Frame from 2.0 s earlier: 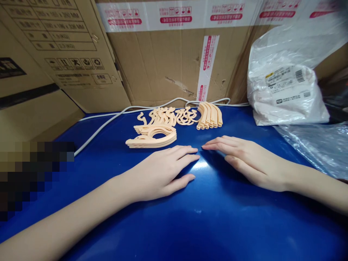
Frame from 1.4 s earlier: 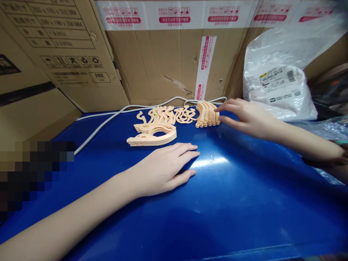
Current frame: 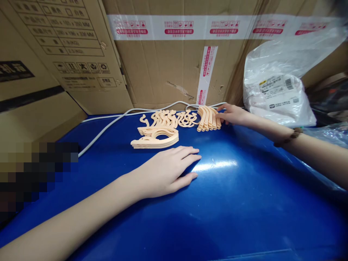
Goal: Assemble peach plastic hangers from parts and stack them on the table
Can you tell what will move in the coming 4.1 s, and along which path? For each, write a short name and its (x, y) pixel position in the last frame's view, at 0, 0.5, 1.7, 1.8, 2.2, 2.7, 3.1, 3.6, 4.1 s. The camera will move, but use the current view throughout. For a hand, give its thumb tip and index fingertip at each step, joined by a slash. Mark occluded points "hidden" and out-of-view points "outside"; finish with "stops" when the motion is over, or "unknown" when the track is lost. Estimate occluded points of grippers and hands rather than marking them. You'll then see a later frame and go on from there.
peach plastic hanger arm: hidden (213, 112) (210, 164) (210, 164) (212, 164) (214, 169) stops
peach plastic hanger arm: hidden (216, 111) (209, 159) (209, 160) (212, 160) (214, 164) stops
left hand: (197, 176)/(201, 159) (197, 175)/(202, 160) (197, 163)/(191, 154) (195, 163)/(190, 157) (194, 164)/(188, 161) (194, 166)/(190, 163) (194, 168)/(192, 164) stops
right hand: (214, 115)/(216, 112) (204, 113)/(215, 117) (206, 168)/(195, 156) (207, 169)/(196, 157) (207, 167)/(203, 159) (204, 155)/(201, 150) (189, 118)/(187, 114) (187, 119)/(184, 119) (181, 125)/(185, 126)

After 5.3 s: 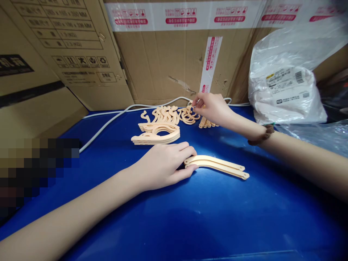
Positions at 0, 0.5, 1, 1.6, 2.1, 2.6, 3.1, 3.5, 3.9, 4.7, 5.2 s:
peach plastic hanger arm: (217, 166) (216, 167) (218, 163) (220, 163) (223, 169) (224, 168) (224, 168) (224, 168) (224, 168) (229, 176) (192, 157)
peach plastic hanger hook: (194, 106) (204, 109) (207, 138) stops
left hand: (196, 166)/(195, 160) (196, 165)/(196, 160) (198, 163)/(192, 162) (200, 164)/(205, 152) (199, 168)/(203, 157) (200, 166)/(204, 146) (201, 167)/(194, 165) (200, 168)/(196, 167) (202, 169)/(196, 166) (207, 152)/(203, 151) (195, 126)/(195, 140)
right hand: (197, 108)/(193, 107) (211, 111)/(199, 105) (208, 132)/(204, 137) (213, 126)/(204, 135) (216, 140)/(203, 146) (210, 143)/(200, 137) (210, 142)/(210, 139) (210, 142)/(215, 139) (207, 145)/(211, 142) (208, 146)/(213, 142) (209, 148)/(218, 144)

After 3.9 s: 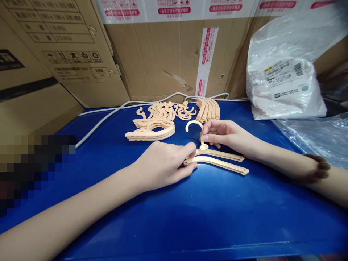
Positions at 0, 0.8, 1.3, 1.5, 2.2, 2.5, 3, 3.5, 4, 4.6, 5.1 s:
peach plastic hanger arm: (216, 162) (219, 170) (181, 151) (167, 154) (179, 149) (182, 148) (182, 146) (183, 146) (184, 144) (187, 145) (189, 144)
peach plastic hanger hook: (200, 131) (200, 131) (200, 130) (200, 131) (200, 131) (201, 128) (201, 129) (200, 127) (202, 127) (203, 125) (203, 123)
left hand: (194, 164)/(189, 162) (198, 146)/(195, 145) (185, 120)/(186, 135) (182, 122)/(183, 136) (189, 145)/(179, 154) (186, 151)/(179, 155) (185, 149)/(179, 149) (185, 150)/(181, 147) (189, 147)/(179, 153) (192, 148)/(188, 151) (192, 149)/(194, 150)
right hand: (199, 140)/(205, 137) (201, 141)/(206, 137) (201, 142)/(211, 139) (200, 142)/(209, 137) (201, 141)/(202, 139) (203, 136)/(196, 133) (203, 137)/(195, 133) (203, 136)/(197, 133) (205, 132)/(198, 126) stops

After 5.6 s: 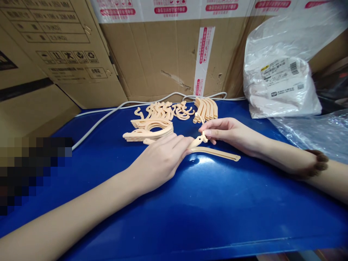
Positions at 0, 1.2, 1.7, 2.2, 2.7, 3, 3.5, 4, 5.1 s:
peach plastic hanger arm: (190, 146) (189, 146) (190, 147) (189, 147) (188, 147) (188, 147) (190, 148) (189, 149) (170, 152)
peach plastic hanger hook: (201, 127) (201, 130) (202, 129) (201, 129) (202, 129) (202, 129) (202, 130) (202, 130) (194, 126)
right hand: (203, 135)/(199, 134) (202, 137)/(201, 138) (203, 135)/(201, 137) (201, 137)/(200, 138) (199, 137)/(200, 140) (199, 137)/(200, 140) (200, 137)/(201, 142) (200, 138)/(201, 143) (201, 154)/(197, 147)

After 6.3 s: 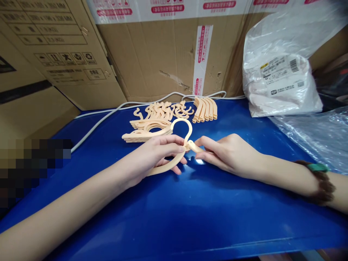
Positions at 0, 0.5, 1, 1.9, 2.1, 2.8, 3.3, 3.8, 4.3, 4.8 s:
peach plastic hanger arm: (165, 167) (165, 168) (164, 168) (165, 169) (165, 169) (166, 170) (166, 170) (166, 171) (172, 157) (161, 155)
peach plastic hanger arm: (202, 152) (206, 154) (207, 153) (205, 157) (205, 157) (206, 158) (206, 158) (207, 156) (209, 156) (210, 144)
peach plastic hanger hook: (185, 130) (188, 130) (189, 132) (190, 133) (190, 132) (189, 131) (190, 131) (191, 132) (195, 138) (194, 135)
left hand: (187, 147)/(190, 147) (188, 145)/(191, 148) (189, 147)/(192, 148) (192, 151)/(192, 153) (193, 150)/(191, 152) (194, 151)/(191, 153) (193, 151)/(194, 151) (193, 153)/(197, 151) (196, 154)/(197, 158) (190, 154)/(183, 157)
right hand: (197, 156)/(198, 152) (197, 160)/(199, 157) (196, 157)/(203, 157) (198, 161)/(199, 160) (198, 161)/(199, 160) (198, 160)/(205, 161) (198, 160)/(206, 161) (197, 161)/(204, 160) (197, 161)/(201, 159) (192, 156)/(205, 147)

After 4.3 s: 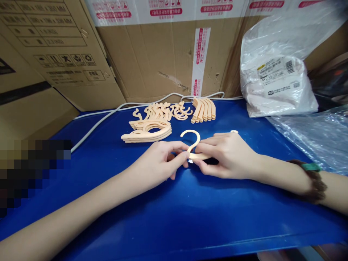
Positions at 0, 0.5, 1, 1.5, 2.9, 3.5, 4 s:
peach plastic hanger arm: (171, 157) (159, 155) (159, 156) (159, 156) (190, 165) (192, 150) (193, 149)
peach plastic hanger arm: (207, 156) (208, 144) (207, 143) (199, 129) (197, 124) (195, 130) (196, 132)
peach plastic hanger hook: (194, 138) (192, 135) (193, 135) (192, 135) (194, 130) (198, 137) (199, 137)
left hand: (194, 154)/(195, 158) (188, 154)/(182, 157) (188, 154)/(182, 158) (187, 155)/(182, 158) (193, 169)/(195, 163) (186, 153)/(188, 149) (182, 152)/(189, 149)
right hand: (196, 161)/(199, 159) (191, 156)/(203, 147) (192, 155)/(202, 148) (191, 157)/(195, 144) (206, 134)/(201, 134) (208, 130)/(202, 132) (208, 132)/(204, 130)

